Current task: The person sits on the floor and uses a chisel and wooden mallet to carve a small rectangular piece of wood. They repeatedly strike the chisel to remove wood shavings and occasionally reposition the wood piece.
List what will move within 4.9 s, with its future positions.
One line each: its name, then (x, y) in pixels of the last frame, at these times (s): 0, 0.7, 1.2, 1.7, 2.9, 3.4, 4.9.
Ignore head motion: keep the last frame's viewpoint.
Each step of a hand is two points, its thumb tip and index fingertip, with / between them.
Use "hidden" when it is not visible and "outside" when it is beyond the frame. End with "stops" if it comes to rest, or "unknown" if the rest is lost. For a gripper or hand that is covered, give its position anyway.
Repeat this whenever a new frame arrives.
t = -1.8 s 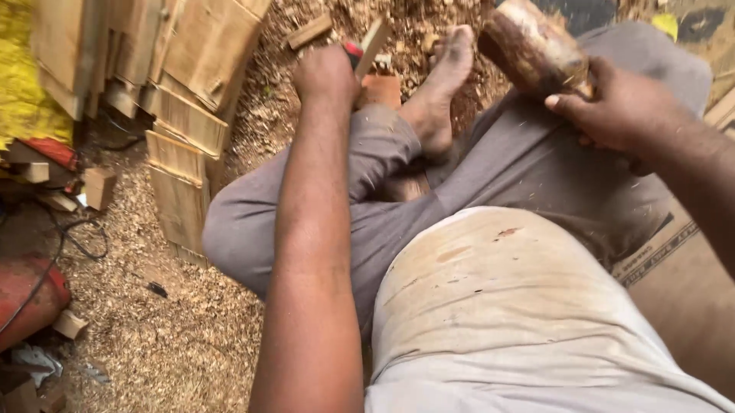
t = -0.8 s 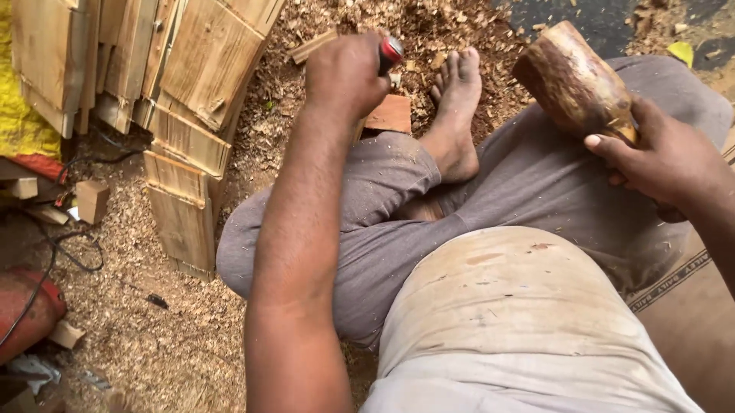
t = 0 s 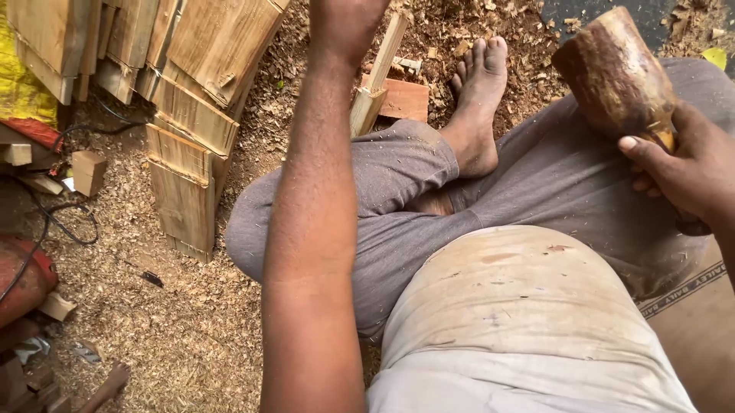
wooden mallet: (620, 86) (474, 6) (458, 2) (464, 13) (620, 40) (617, 39) (375, 85)
chisel with red and black handle: (388, 15) outside hidden hidden (316, 35) (301, 40) (326, 58)
left hand: outside outside outside outside (355, 25)/(338, 20) (331, 26)/(333, 31) (357, 51)/(351, 39)
right hand: (627, 142)/(643, 120) (477, 30)/(504, 4) (470, 28)/(499, 22) (482, 42)/(494, 6) (625, 96)/(643, 75) (620, 103)/(659, 66) (393, 150)/(416, 72)

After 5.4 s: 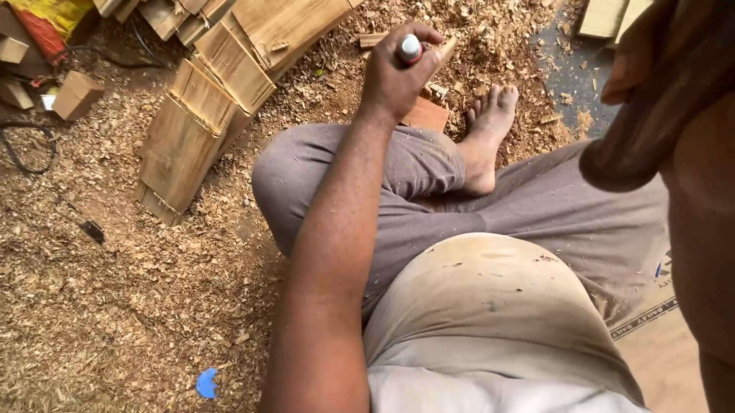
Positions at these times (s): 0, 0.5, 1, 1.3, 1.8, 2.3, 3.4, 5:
wooden mallet: (655, 115) (651, 117) (454, 37) (585, 72) (564, 25) (576, 88) (624, 116) (576, 45)
chisel with red and black handle: (409, 49) (386, 31) (402, 52) (411, 63) (408, 66) (370, 62) (408, 82) hidden
rectangular wood piece with tenon ends: (436, 60) (436, 60) (436, 60) (436, 60) (436, 60) (436, 60) (441, 59) (420, 89)
left hand: (435, 56)/(439, 44) (421, 34)/(420, 27) (425, 59)/(421, 42) (433, 68)/(438, 58) (430, 73)/(437, 65) (407, 53)/(407, 50) (405, 96)/(395, 89) outside/(400, 15)
right hand: (633, 53)/outside (595, 74)/outside (498, 101)/outside (512, 84)/(539, 10) (536, 92)/outside (593, 149)/(615, 86) (614, 169)/(646, 132) (558, 69)/(581, 16)

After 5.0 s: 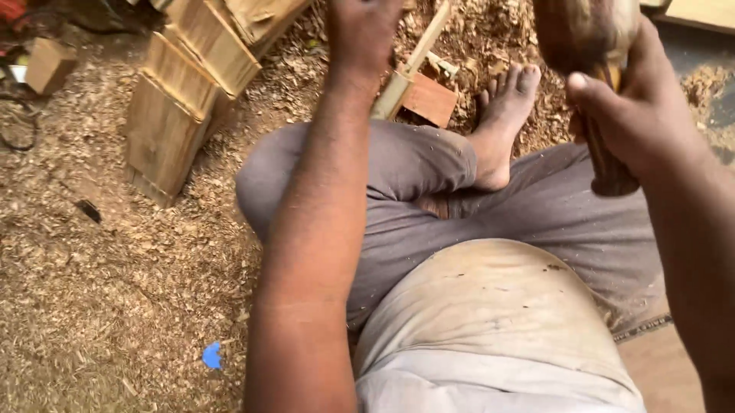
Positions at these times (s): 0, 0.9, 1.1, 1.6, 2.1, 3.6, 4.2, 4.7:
wooden mallet: (591, 46) outside (442, 40) (463, 27) (621, 132) (566, 66) (439, 18) (521, 8)
chisel with red and black handle: hidden (396, 38) (392, 28) (380, 2) outside (376, 14) (362, 33) (364, 50)
left hand: outside (433, 30)/(424, 33) (420, 52)/(415, 37) (414, 33)/(409, 20) outside outside/(393, 20) (399, 25)/(390, 24) (393, 38)/(381, 51)
right hand: (568, 74)/(600, 10) (548, 32)/(551, 10) (491, 98)/(498, 12) (495, 100)/outside (614, 171)/(650, 136) (561, 139)/(577, 84) (486, 88)/outside (493, 105)/outside

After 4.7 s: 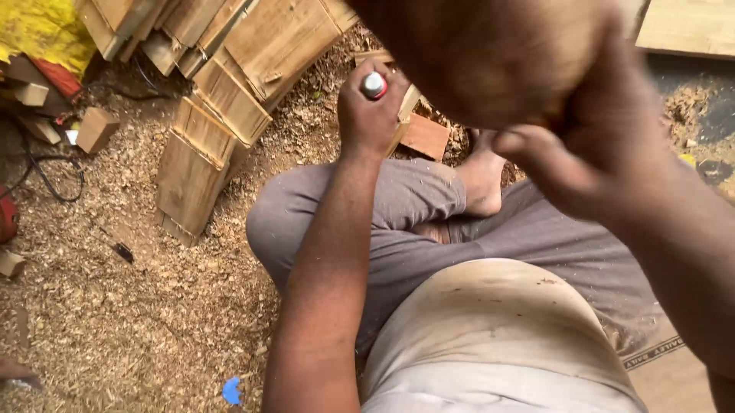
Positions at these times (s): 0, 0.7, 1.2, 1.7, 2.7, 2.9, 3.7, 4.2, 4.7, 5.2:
wooden mallet: (494, 60) (417, 80) (624, 158) (629, 137) (648, 142) (659, 142) (661, 189) (574, 133) (655, 239) (655, 174)
chisel with red and black handle: (373, 86) (380, 100) (384, 110) (390, 129) (399, 146) (424, 107) (484, 75) (490, 81) (495, 86) (491, 88)
rectangular wood piece with tenon ends: (405, 112) (405, 112) (405, 112) (431, 109) (467, 135) (498, 142) stops
left hand: (399, 74)/(389, 85) (387, 70)/(378, 81) (388, 123)/(400, 91) (397, 147)/(389, 124) (406, 158)/(399, 106) (443, 118)/(427, 92) (501, 93)/(495, 64) (508, 100)/(507, 62) (507, 107)/(508, 68) (506, 109)/(503, 78)
right hand: (479, 140)/(521, 7) (477, 141)/(483, 36) (625, 214)/(658, 158) (615, 196)/(669, 167) (630, 195)/(679, 175) (641, 199)/(693, 175) (660, 217)/(643, 225) (565, 178)/(606, 131) (580, 208)/(623, 169) (611, 201)/(667, 160)

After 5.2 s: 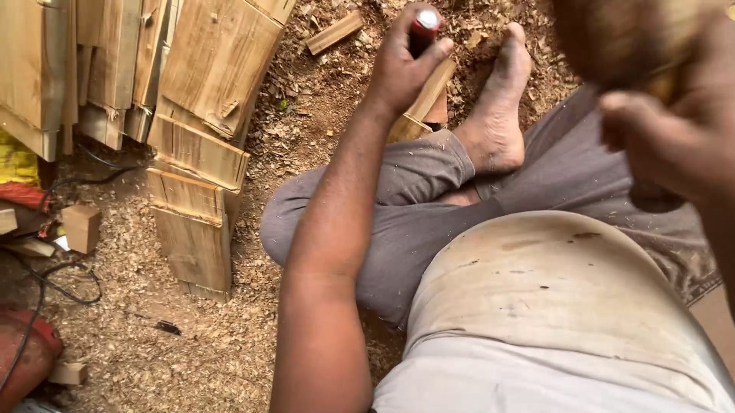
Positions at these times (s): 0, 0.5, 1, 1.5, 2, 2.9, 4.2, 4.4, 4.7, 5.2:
wooden mallet: (637, 52) (511, 52) (697, 57) (689, 50) (557, 65) (575, 65) (502, 69) (411, 91) (452, 69) (413, 101)
chisel with red and black handle: (424, 30) (430, 44) (449, 46) (452, 49) (454, 56) (337, 72) (366, 93) (353, 92) (334, 90) hidden
left hand: (449, 46)/(433, 12) (458, 54)/(443, 19) (470, 65)/(457, 31) (474, 65)/(462, 28) (476, 73)/(465, 40) (371, 60)/(359, 61) (397, 92)/(388, 82) (376, 79)/(377, 82) (364, 79)/(354, 65) (399, 93)/(389, 75)
right hand: (593, 108)/(649, 27) (538, 123)/(572, 46) (608, 111)/(625, 87) (674, 92)/(675, 64) (565, 132)/(608, 65) (573, 138)/(641, 11) (487, 154)/(482, 129) (460, 148)/(457, 58) (491, 147)/(510, 40) (476, 147)/(472, 90)

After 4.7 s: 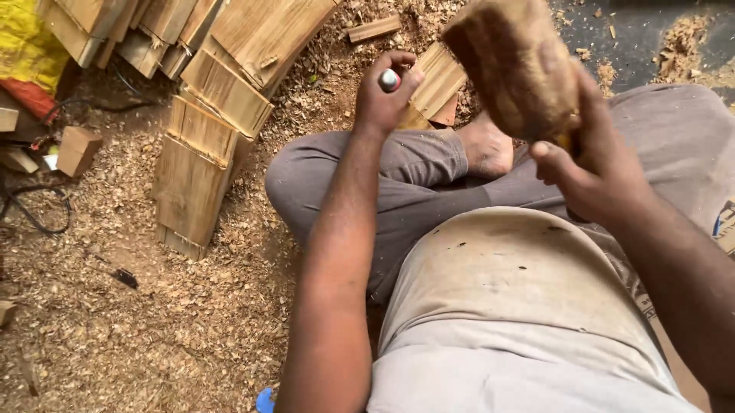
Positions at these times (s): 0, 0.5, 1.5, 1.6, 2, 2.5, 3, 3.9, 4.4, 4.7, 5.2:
wooden mallet: (519, 75) (467, 102) (481, 113) (507, 104) (615, 94) (615, 88) (605, 52) (624, 59) (635, 44) stops
chisel with red and black handle: (389, 80) hidden hidden (397, 91) (374, 86) (416, 94) (512, 104) (591, 108) (598, 94) stops
rectangular wood piece with tenon ends: (427, 94) (427, 94) (427, 94) (427, 94) (427, 94) (427, 94) (427, 94) (411, 93) outside (313, 8) (307, 58)
left hand: (420, 77)/(413, 64) (446, 99)/(440, 81) (441, 97)/(439, 99) (422, 78)/(419, 84) (404, 67)/(394, 64) (451, 88)/(446, 79) (544, 120)/(520, 103) (428, 106)/(405, 47) outside (276, 21)/outside (193, 89)/(154, 42)
right hand: (536, 148)/(574, 63) (510, 155)/(522, 103) (517, 167)/(535, 125) (532, 164)/(551, 123) (609, 154)/(623, 136) (608, 146)/(616, 135) (576, 133)/(557, 124) (614, 130)/(609, 120) (627, 113)/(616, 107) stops

